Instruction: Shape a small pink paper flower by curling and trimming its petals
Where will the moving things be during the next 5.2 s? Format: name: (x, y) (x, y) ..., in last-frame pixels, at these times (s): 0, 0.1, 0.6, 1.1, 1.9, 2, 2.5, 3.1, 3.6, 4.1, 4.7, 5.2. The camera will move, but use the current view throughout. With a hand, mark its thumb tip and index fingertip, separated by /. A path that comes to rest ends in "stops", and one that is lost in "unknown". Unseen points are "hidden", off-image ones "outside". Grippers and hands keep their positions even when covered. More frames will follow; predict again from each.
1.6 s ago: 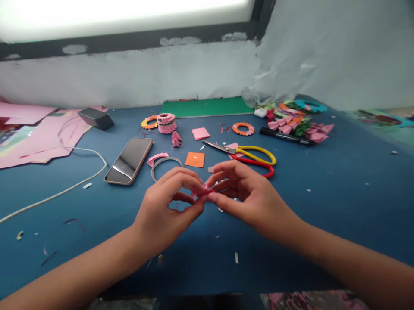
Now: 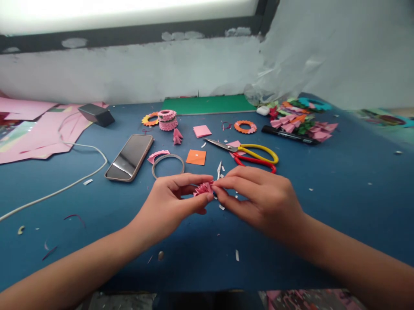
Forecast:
small pink paper flower: (204, 189) (204, 190) (207, 192) (200, 186) (197, 199) (198, 198) (182, 197) (180, 202) (180, 201) (180, 198) (181, 198) (177, 200)
scissors with yellow and red handles: (243, 152) (243, 152) (243, 152) (243, 152) (239, 152) (237, 151) (260, 161) (247, 175) (247, 175) (247, 175) (245, 174) (254, 173)
left hand: (216, 195)/(216, 180) (217, 195)/(216, 181) (218, 199)/(221, 181) (215, 189)/(214, 179) (203, 197)/(215, 197) (203, 197)/(216, 199) (191, 196)/(194, 199) (193, 201)/(199, 202) (191, 199)/(197, 201) (191, 198)/(194, 199) (189, 199)/(192, 200) (187, 200)/(194, 201)
right hand: (219, 189)/(216, 191) (219, 189)/(217, 190) (220, 187)/(221, 188) (229, 174)/(227, 172) (242, 157)/(244, 153) (243, 156)/(244, 152) (249, 154)/(261, 148) (239, 165)/(251, 163) (240, 163)/(254, 164) (239, 165)/(254, 163) (238, 163)/(254, 163) (243, 162)/(256, 163)

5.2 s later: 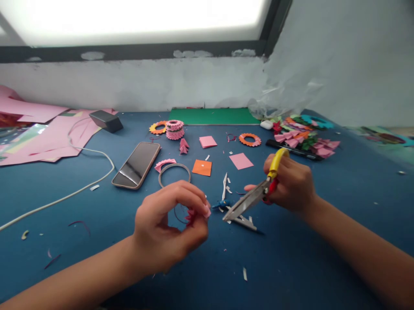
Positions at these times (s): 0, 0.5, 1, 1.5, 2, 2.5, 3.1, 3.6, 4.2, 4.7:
small pink paper flower: (193, 214) (189, 207) (192, 204) (193, 201) (193, 200) (194, 201) (193, 207) (204, 199) (219, 191) (219, 191)
scissors with yellow and red handles: (264, 189) (258, 184) (262, 180) (263, 180) (263, 178) (265, 178) (270, 172) (259, 164) (254, 179) (248, 176)
left hand: (201, 214)/(212, 218) (198, 205)/(201, 207) (201, 201)/(204, 196) (201, 200)/(204, 194) (202, 199)/(204, 192) (203, 200)/(205, 195) (199, 205)/(209, 203) (201, 192)/(207, 191) (205, 196)/(208, 192) (202, 183)/(204, 190)
right hand: (252, 176)/(265, 178) (254, 172)/(267, 173) (255, 169)/(281, 175) (255, 168)/(285, 176) (257, 167)/(285, 176) (258, 164)/(284, 173) (268, 161)/(285, 169) (256, 162)/(273, 164) (257, 169)/(270, 169) (254, 169)/(267, 166)

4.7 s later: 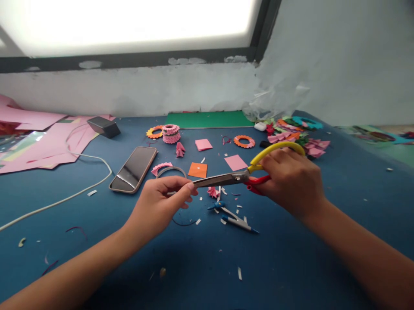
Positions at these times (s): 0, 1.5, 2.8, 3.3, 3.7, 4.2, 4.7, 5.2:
small pink paper flower: (213, 192) (213, 192) (213, 192) (229, 193) (238, 196) (240, 201) (233, 192) (218, 174)
scissors with yellow and red handles: (241, 177) (252, 163) (257, 164) (257, 164) (257, 164) (257, 164) (257, 164) (253, 164)
blue and silver drawing compass: (224, 209) (224, 209) (275, 198) (295, 186) (295, 206) (310, 214) (249, 212) (240, 216)
left hand: (195, 185)/(198, 191) (188, 184)/(199, 177) (209, 191)/(207, 180) (228, 200)/(230, 199) (233, 205)/(243, 198) (235, 211)/(243, 204) (233, 201)/(235, 193) (219, 188)/(216, 179)
right hand: (245, 170)/(258, 167) (257, 168)/(262, 161) (249, 180)/(247, 180) (257, 166)/(251, 175) (248, 195)/(260, 184) (252, 198)/(265, 188) (239, 187)/(231, 182) (259, 170)/(262, 165)

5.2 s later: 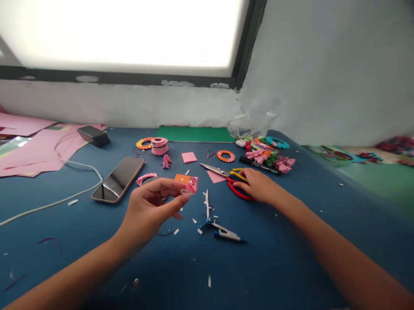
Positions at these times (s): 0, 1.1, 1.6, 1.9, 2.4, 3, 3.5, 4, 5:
scissors with yellow and red handles: (230, 177) (239, 198) (237, 198) (236, 197) (236, 196) (235, 196) (233, 196) stops
left hand: (188, 197)/(186, 189) (181, 203)/(185, 193) (181, 202)/(185, 194) (181, 201)/(183, 191) (182, 198)/(181, 188) (183, 195)/(181, 190) stops
right hand: (234, 182)/(238, 177) (239, 197)/(254, 200) (239, 196)/(256, 199) (239, 194)/(256, 198) (240, 194)/(255, 196) (242, 192)/(255, 195) (229, 204)/(251, 202) (229, 204)/(251, 198) (234, 200)/(252, 199)

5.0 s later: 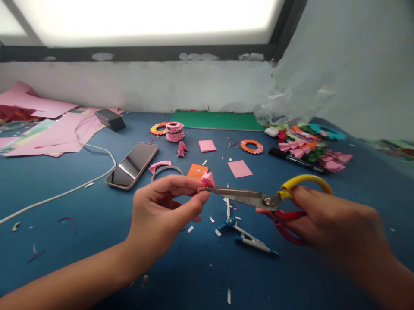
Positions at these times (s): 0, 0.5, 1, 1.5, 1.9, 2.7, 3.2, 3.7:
small pink paper flower: (208, 181) (207, 181) (206, 182) (208, 181) (210, 183) (217, 190) (230, 207) (235, 210)
scissors with yellow and red handles: (268, 201) (265, 203) (265, 203) (267, 188) (269, 180) (260, 186) stops
blue and silver drawing compass: (235, 227) (235, 227) (235, 227) (235, 227) (235, 227) (249, 254) hidden hidden
left hand: (206, 194)/(203, 188) (207, 192)/(203, 185) (208, 195)/(204, 188) (209, 195)/(205, 188) (210, 196)/(205, 186) (214, 201)/(213, 192) (223, 219)/(224, 207) (227, 223)/(230, 209)
right hand: (271, 205)/(295, 206) (258, 217)/(290, 207) (255, 215)/(291, 204) unknown

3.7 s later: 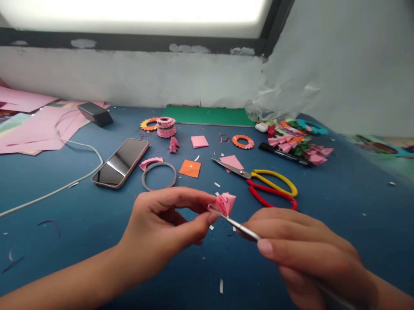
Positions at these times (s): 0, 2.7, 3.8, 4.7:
left hand: (217, 217)/(220, 203) (217, 216)/(219, 207) (216, 224)/(226, 220) (215, 222)/(227, 216)
right hand: (287, 270)/(261, 261) (242, 243)/(241, 242) (233, 224)/(238, 232) (234, 224)/(246, 237)

